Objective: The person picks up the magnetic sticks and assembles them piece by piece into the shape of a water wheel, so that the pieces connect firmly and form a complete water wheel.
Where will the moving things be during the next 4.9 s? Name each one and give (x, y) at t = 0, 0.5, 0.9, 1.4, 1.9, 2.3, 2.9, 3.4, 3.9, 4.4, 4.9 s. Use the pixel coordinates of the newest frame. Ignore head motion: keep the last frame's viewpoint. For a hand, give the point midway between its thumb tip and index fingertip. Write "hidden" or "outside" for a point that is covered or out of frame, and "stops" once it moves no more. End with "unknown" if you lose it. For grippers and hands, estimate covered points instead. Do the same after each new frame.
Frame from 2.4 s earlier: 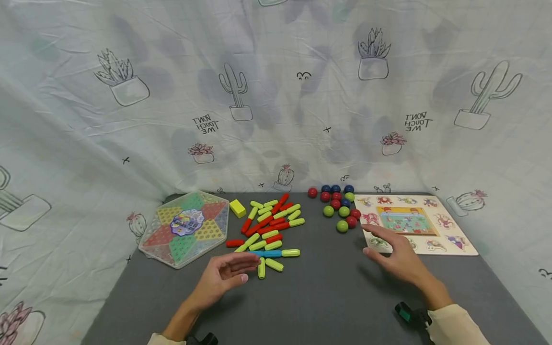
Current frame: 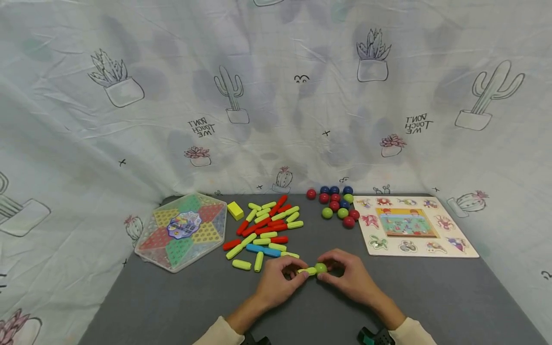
short yellow-green magnetic stick: (308, 272) (314, 280) (315, 281) (316, 282) (314, 288) (317, 288) (317, 288) (318, 288) (320, 290) (323, 290) (326, 288)
short yellow-green magnetic stick: (290, 255) (290, 255) (290, 259) (296, 268) (301, 277) (302, 280) (303, 280) (302, 280) (304, 287) (308, 290) (311, 291)
short blue magnetic stick: (272, 252) (272, 252) (272, 252) (272, 252) (272, 252) (273, 253) (274, 254) (281, 257) (297, 274) (297, 276) (299, 279)
short yellow-green magnetic stick: (259, 262) (259, 262) (259, 262) (259, 262) (259, 262) (246, 258) (234, 255) (238, 253) stops
short yellow-green magnetic stick: (241, 265) (241, 265) (241, 265) (241, 265) (241, 265) (241, 265) (221, 260) stops
left hand: (307, 273) (292, 260) (291, 261) (302, 269) (308, 280) (289, 263) (273, 258) (284, 261) (304, 278) (303, 279) (269, 252)

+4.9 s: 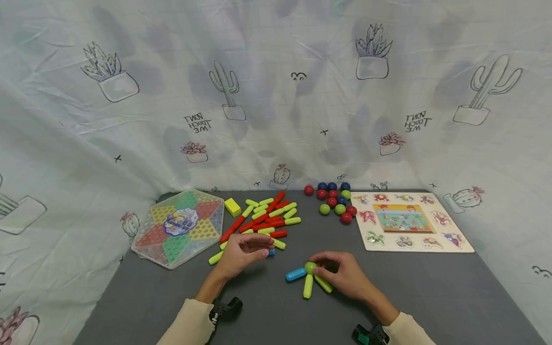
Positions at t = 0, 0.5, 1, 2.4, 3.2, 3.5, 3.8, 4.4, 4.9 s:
short yellow-green magnetic stick: (323, 284) (326, 284) (327, 272) (312, 255) stops
short yellow-green magnetic stick: (308, 287) (309, 286) (316, 287) (318, 271) stops
short blue magnetic stick: (296, 275) (296, 277) (301, 285) (310, 283) (310, 283) (316, 285) (320, 288) hidden hidden
short blue magnetic stick: (271, 252) (270, 252) (292, 273) (296, 283) (297, 283) (304, 286) (307, 290) stops
short yellow-green magnetic stick: (279, 243) (279, 243) (279, 243) (280, 245) (286, 269) (291, 272) (295, 278) stops
short red magnetic stick: (279, 234) (279, 234) (279, 234) (279, 234) (279, 234) (279, 234) (279, 234) (277, 235) (286, 247)
left hand: (267, 248) (275, 256) (300, 276) (279, 247) (293, 272) (297, 276) (294, 272) (276, 236) (287, 252)

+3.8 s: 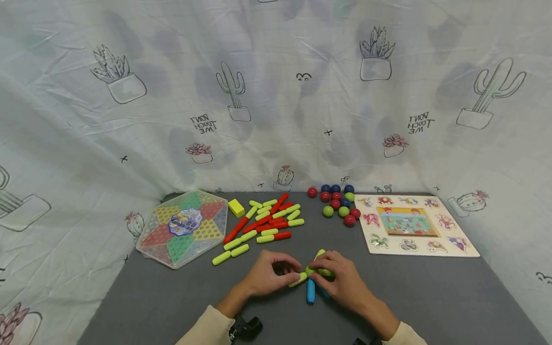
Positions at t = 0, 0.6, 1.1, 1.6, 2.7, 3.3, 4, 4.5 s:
green magnetic ball: (310, 271) (310, 272) (310, 271) (310, 270) (306, 270) (309, 272) (307, 275) (306, 282)
short yellow-green magnetic stick: (319, 255) (318, 254) (317, 254) (316, 254) (316, 263) (325, 274) (323, 280) (319, 293)
short yellow-green magnetic stick: (326, 273) (324, 272) (324, 272) (326, 269) (321, 280) (317, 288) (312, 293) (303, 301)
short blue magnetic stick: (323, 290) hidden hidden hidden (308, 289) (302, 289) (296, 291) (290, 292)
short blue magnetic stick: (310, 291) (312, 292) (312, 292) (313, 290) (295, 284) hidden hidden hidden
short yellow-green magnetic stick: (298, 280) (297, 281) (297, 281) (297, 281) (289, 266) (293, 264) (297, 261) (300, 264)
short red magnetic stick: (283, 236) (280, 236) (290, 249) (297, 263) (299, 253) (308, 253) (312, 255) (320, 265)
red magnetic ball: (349, 220) (349, 220) (349, 220) (349, 220) (349, 220) (349, 220) (342, 226) (326, 256)
left hand: (298, 274) (280, 237) (291, 253) (300, 266) (296, 265) (307, 264) (308, 267) (312, 267)
right hand: (307, 276) (306, 276) (307, 275) (311, 268) (317, 269) (345, 226) (337, 228) (324, 256)

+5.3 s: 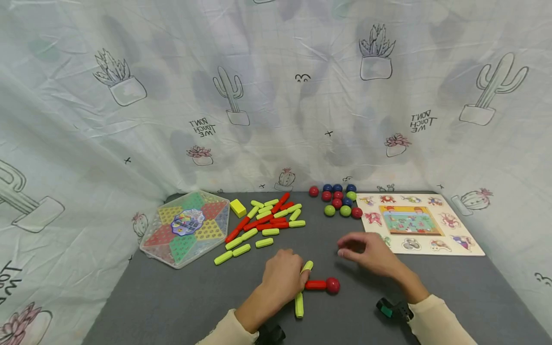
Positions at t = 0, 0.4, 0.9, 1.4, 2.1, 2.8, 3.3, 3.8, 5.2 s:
short blue magnetic stick: hidden hidden hidden hidden (307, 260) (308, 259) (311, 261) (308, 266) (313, 274)
short yellow-green magnetic stick: (307, 267) (310, 270) (312, 267) (311, 271) (311, 276) (311, 278) (310, 279) (307, 281) (306, 286)
short red magnetic stick: (316, 285) (316, 290) (314, 287) (307, 289) (300, 289) (297, 291) (296, 291) (293, 291) (289, 292)
red magnetic ball: (333, 286) (333, 294) (329, 294) (319, 302) (305, 309) (298, 308) (297, 308) (294, 310) (283, 308)
red magnetic ball: (357, 213) (356, 212) (340, 240) (326, 268) (328, 283) (326, 286) (325, 287) (322, 290) (318, 302)
green magnetic ball: (345, 211) (345, 211) (345, 211) (345, 211) (346, 211) (337, 231) (323, 255) (322, 261) (328, 274)
green magnetic ball: (329, 211) (329, 211) (329, 211) (329, 211) (329, 211) (329, 211) (329, 211) (329, 211) (323, 224)
left hand: (302, 279) (304, 281) (306, 276) (305, 273) (302, 274) (305, 262) (307, 265) (299, 274) (299, 267)
right hand: (337, 251) (355, 211) (338, 240) (324, 271) (345, 212) (336, 231) (323, 256) (337, 231) (323, 223)

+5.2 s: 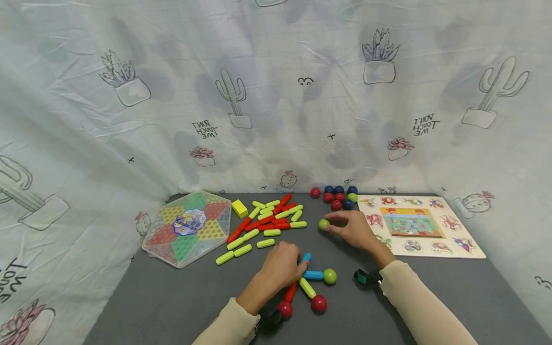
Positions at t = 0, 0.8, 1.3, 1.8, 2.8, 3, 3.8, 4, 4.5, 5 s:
short yellow-green magnetic stick: hidden hidden (294, 262) (305, 259) (309, 263) (310, 262) (312, 274) (315, 277) (318, 281) (315, 282)
short blue magnetic stick: (306, 259) (309, 267) (310, 276) (316, 276) (316, 282) (316, 282) (312, 291) (313, 293) (309, 296) (305, 295)
short blue magnetic stick: (314, 275) (311, 282) (312, 290) (311, 289) (308, 294) (307, 294) (301, 301) (299, 300) (295, 298) (290, 295)
short yellow-green magnetic stick: (307, 287) (304, 296) (301, 302) (298, 295) (290, 297) (290, 297) hidden hidden hidden hidden
short red magnetic stick: (290, 293) (286, 300) (281, 307) hidden hidden hidden hidden hidden hidden hidden
red magnetic ball: (285, 310) (280, 317) (273, 319) hidden hidden hidden hidden hidden (270, 257) (272, 256)
red magnetic ball: (319, 304) (315, 314) (309, 323) (297, 314) (284, 310) (283, 309) (274, 313) hidden hidden hidden
green magnetic ball: (329, 276) (328, 283) (328, 297) (325, 303) (315, 311) (315, 310) (305, 321) (300, 321) (289, 315) (282, 311)
green magnetic ball: (324, 225) (317, 258) (323, 270) (332, 276) (332, 289) (332, 289) (328, 303) (326, 307) (319, 314) (312, 315)
dark blue magnetic ball: (348, 204) (348, 204) (348, 204) (348, 204) (339, 220) (329, 238) (327, 269) (331, 274) (335, 285) (332, 288)
left hand: (301, 269) (302, 275) (299, 286) (305, 278) (304, 274) (307, 271) (298, 284) (301, 283) (305, 281) (304, 271)
right hand: (324, 225) (318, 260) (334, 247) (354, 206) (339, 222) (329, 240) (330, 259) (339, 236) (338, 205) (332, 204)

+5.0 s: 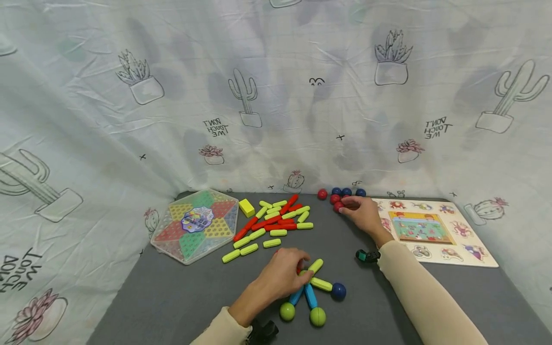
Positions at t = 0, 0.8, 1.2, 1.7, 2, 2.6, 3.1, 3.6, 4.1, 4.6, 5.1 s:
green magnetic ball: (304, 275) hidden hidden (306, 278) (313, 276) (323, 273) (323, 273) (323, 273) (323, 273) (320, 277) (315, 277)
short yellow-green magnetic stick: (315, 266) (318, 264) (317, 263) (313, 266) (317, 262) (325, 258) (325, 258) (325, 258) (325, 258) (319, 261) (309, 261)
short yellow-green magnetic stick: (321, 284) (324, 285) (323, 285) (322, 287) (330, 281) (341, 276) (341, 276) (341, 276) (341, 276) (338, 279) hidden
short blue magnetic stick: (310, 296) (313, 298) (312, 299) (311, 299) (321, 295) (333, 291) (333, 291) (333, 291) (333, 291) (331, 295) (328, 293)
short blue magnetic stick: (296, 296) hidden hidden (295, 302) (306, 299) (319, 291) (319, 291) (319, 291) (319, 291) (318, 296) (315, 296)
red magnetic ball: (278, 256) (281, 255) (281, 256) (280, 254) (284, 256) (289, 257) (294, 259) (294, 259) (294, 259) hidden hidden
red magnetic ball: hidden (269, 279) (268, 280) (276, 282) (282, 283) (292, 285) (292, 285) (292, 285) (292, 285) (290, 294) (287, 298)
green magnetic ball: (287, 311) (289, 312) (289, 312) (287, 313) (300, 312) (315, 310) (315, 310) (315, 310) (315, 310) (315, 317) (314, 317)
green magnetic ball: (317, 316) (318, 317) (318, 318) (317, 320) (329, 315) (343, 310) (343, 310) (343, 310) (343, 310) (343, 313) (341, 309)
dark blue magnetic ball: (338, 290) (339, 292) (340, 293) (339, 295) (348, 286) (358, 280) (358, 280) (358, 280) (358, 280) (354, 281) hidden
red magnetic ball: (338, 206) (324, 251) (324, 253) (320, 253) (321, 248) (328, 244) (328, 244) (328, 244) (324, 244) (318, 246) (306, 246)
short yellow-green magnetic stick: (272, 242) (272, 242) (272, 242) (272, 242) (272, 242) (272, 242) (272, 242) (272, 241) (301, 245) (305, 253) (297, 254)
left hand: (310, 272) (311, 275) (310, 275) (307, 280) (314, 279) (311, 262) (264, 237) (273, 243) (299, 243) (303, 253) (300, 249)
right hand: (339, 206) (327, 251) (325, 253) (322, 252) (327, 249) (337, 259) (337, 247) (331, 243) (326, 245) (317, 246) (310, 267)

